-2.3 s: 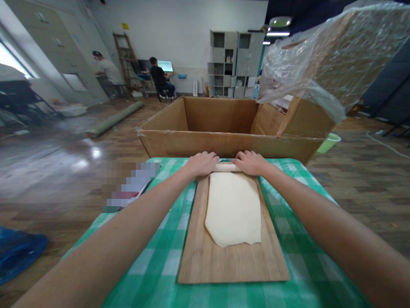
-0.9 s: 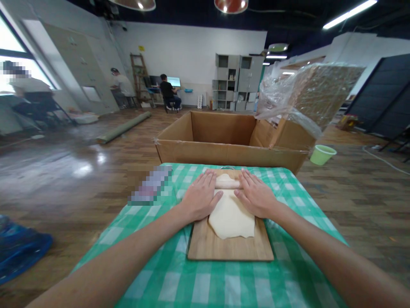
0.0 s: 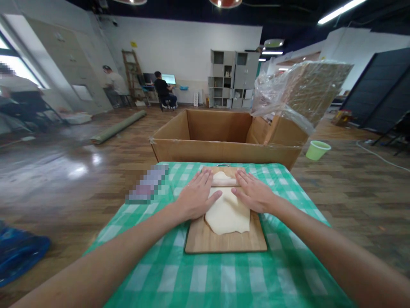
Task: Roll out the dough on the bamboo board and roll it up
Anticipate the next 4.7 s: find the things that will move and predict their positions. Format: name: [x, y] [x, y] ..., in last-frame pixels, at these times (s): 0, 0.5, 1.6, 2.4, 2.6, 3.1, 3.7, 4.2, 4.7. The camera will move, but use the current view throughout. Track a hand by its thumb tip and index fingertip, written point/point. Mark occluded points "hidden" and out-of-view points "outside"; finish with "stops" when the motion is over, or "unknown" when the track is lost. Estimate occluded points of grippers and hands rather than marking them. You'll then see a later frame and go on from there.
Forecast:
wooden rolling pin: [224, 182] [225, 177] [226, 174] [226, 180] [225, 184] [226, 176] [225, 177] [224, 182] [225, 186]
left hand: [220, 193]/[214, 175] [220, 175]/[214, 164] [220, 168]/[216, 164] [222, 191]/[216, 172] [222, 200]/[216, 177] [222, 177]/[220, 170] [224, 167]/[218, 169] [220, 180]/[214, 167] [221, 199]/[215, 180]
right hand: [232, 191]/[235, 175] [230, 174]/[232, 166] [231, 168]/[233, 167] [235, 187]/[236, 173] [234, 197]/[237, 176] [231, 185]/[235, 170] [231, 186]/[234, 173] [233, 198]/[233, 178] [235, 181]/[232, 174]

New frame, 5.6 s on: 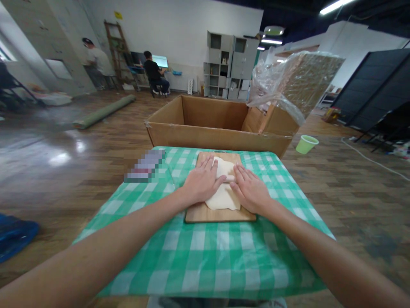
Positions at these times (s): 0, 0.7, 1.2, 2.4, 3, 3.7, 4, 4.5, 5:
wooden rolling pin: [228, 179] [227, 180] [223, 170] [226, 189] [222, 168] [226, 178] [226, 189] stops
left hand: [225, 177]/[217, 162] [228, 186]/[218, 167] [224, 158]/[218, 152] [228, 207]/[220, 180] unknown
right hand: [232, 184]/[235, 168] [231, 190]/[235, 173] [227, 164]/[223, 157] [232, 215]/[238, 184] [223, 161]/[222, 153] [225, 182]/[230, 166] [229, 220]/[233, 188] [229, 179]/[227, 176] [230, 182]/[223, 168]

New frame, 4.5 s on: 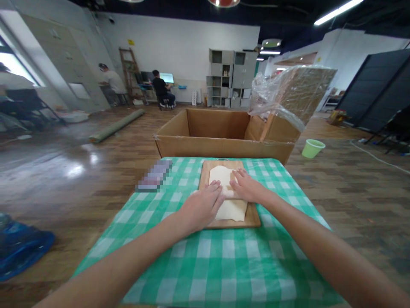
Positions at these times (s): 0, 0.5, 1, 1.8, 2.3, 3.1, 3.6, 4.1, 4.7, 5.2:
wooden rolling pin: [227, 194] [227, 197] [230, 211] [229, 196] [230, 208] [231, 223] [226, 205] [230, 183] [235, 162] [253, 137]
sheet of pale dough: [226, 192] [227, 193] [230, 195] [226, 195] [226, 191] [224, 199] [218, 193] [218, 193] [223, 190] [223, 153]
left hand: [224, 196]/[224, 187] [225, 184]/[220, 173] [230, 210]/[225, 189] [228, 183]/[224, 174] [231, 206]/[227, 186] [223, 252]/[230, 219] [250, 154]/[248, 148] [217, 172]/[214, 174] [222, 168]/[217, 167] [217, 162]/[211, 158]
right hand: [232, 186]/[231, 183] [233, 189]/[226, 176] [234, 216]/[234, 193] [230, 186]/[231, 175] [232, 214]/[232, 190] [241, 266]/[238, 225] [239, 207]/[236, 204] [245, 189]/[247, 191] [234, 180]/[239, 177] [241, 163]/[245, 162]

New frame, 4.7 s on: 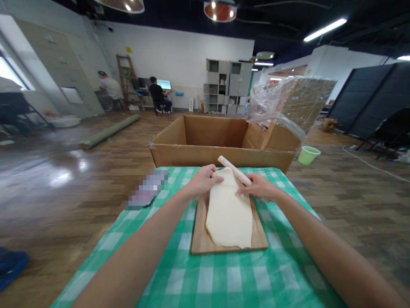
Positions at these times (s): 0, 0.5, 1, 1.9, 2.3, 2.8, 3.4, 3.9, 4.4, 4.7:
wooden rolling pin: [237, 173] [258, 147] [246, 171] [234, 163] [226, 175] [221, 177] [220, 174] [221, 179] [225, 187] [229, 192]
sheet of pale dough: [229, 210] [232, 171] [226, 209] [226, 210] stops
left hand: [224, 180]/[218, 178] [221, 175]/[214, 171] [222, 185]/[221, 178] [219, 181]/[220, 175] [203, 165]/[205, 163] [215, 175]/[214, 171] [213, 172]/[212, 174] [216, 177]/[215, 176] [218, 198]/[216, 181] [218, 207]/[217, 189]
right hand: [238, 193]/[242, 188] [246, 175]/[249, 173] [249, 187]/[253, 193] [229, 176]/[234, 174] [230, 181]/[234, 181] [226, 171]/[226, 170] [227, 170]/[228, 173] [227, 177]/[229, 170] [230, 202]/[233, 182] [233, 216]/[234, 190]

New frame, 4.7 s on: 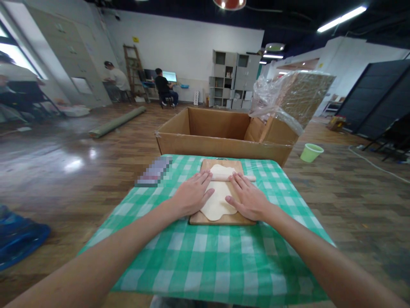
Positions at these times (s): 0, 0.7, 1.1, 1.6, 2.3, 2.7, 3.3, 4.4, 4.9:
wooden rolling pin: [225, 177] [224, 168] [222, 164] [222, 165] [224, 172] [223, 173] [224, 176] [224, 167] [223, 172]
left hand: [214, 189]/[214, 175] [217, 164]/[215, 161] [217, 160]/[217, 160] [217, 160]/[216, 161] [219, 177]/[214, 162] [219, 183]/[214, 167] [220, 190]/[215, 174] [217, 163]/[219, 159] [221, 180]/[214, 163]
right hand: [226, 197]/[230, 177] [228, 162]/[229, 162] [226, 156]/[229, 159] [226, 158]/[229, 163] [228, 177]/[233, 164] [228, 183]/[234, 166] [231, 192]/[235, 173] unknown

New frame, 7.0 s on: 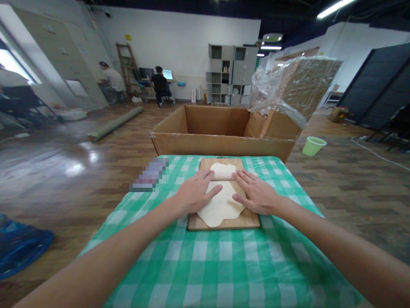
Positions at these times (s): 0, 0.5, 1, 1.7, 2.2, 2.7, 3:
wooden rolling pin: [223, 176] [226, 173] [227, 177] [228, 190] [224, 173] [225, 172] [225, 179]
left hand: [221, 188]/[214, 174] [222, 166]/[217, 161] [223, 170]/[214, 161] [227, 207]/[217, 181] [220, 163]/[221, 158] [219, 164]/[223, 157] [222, 175]/[216, 163]
right hand: [233, 198]/[233, 174] [233, 164]/[230, 163] unknown

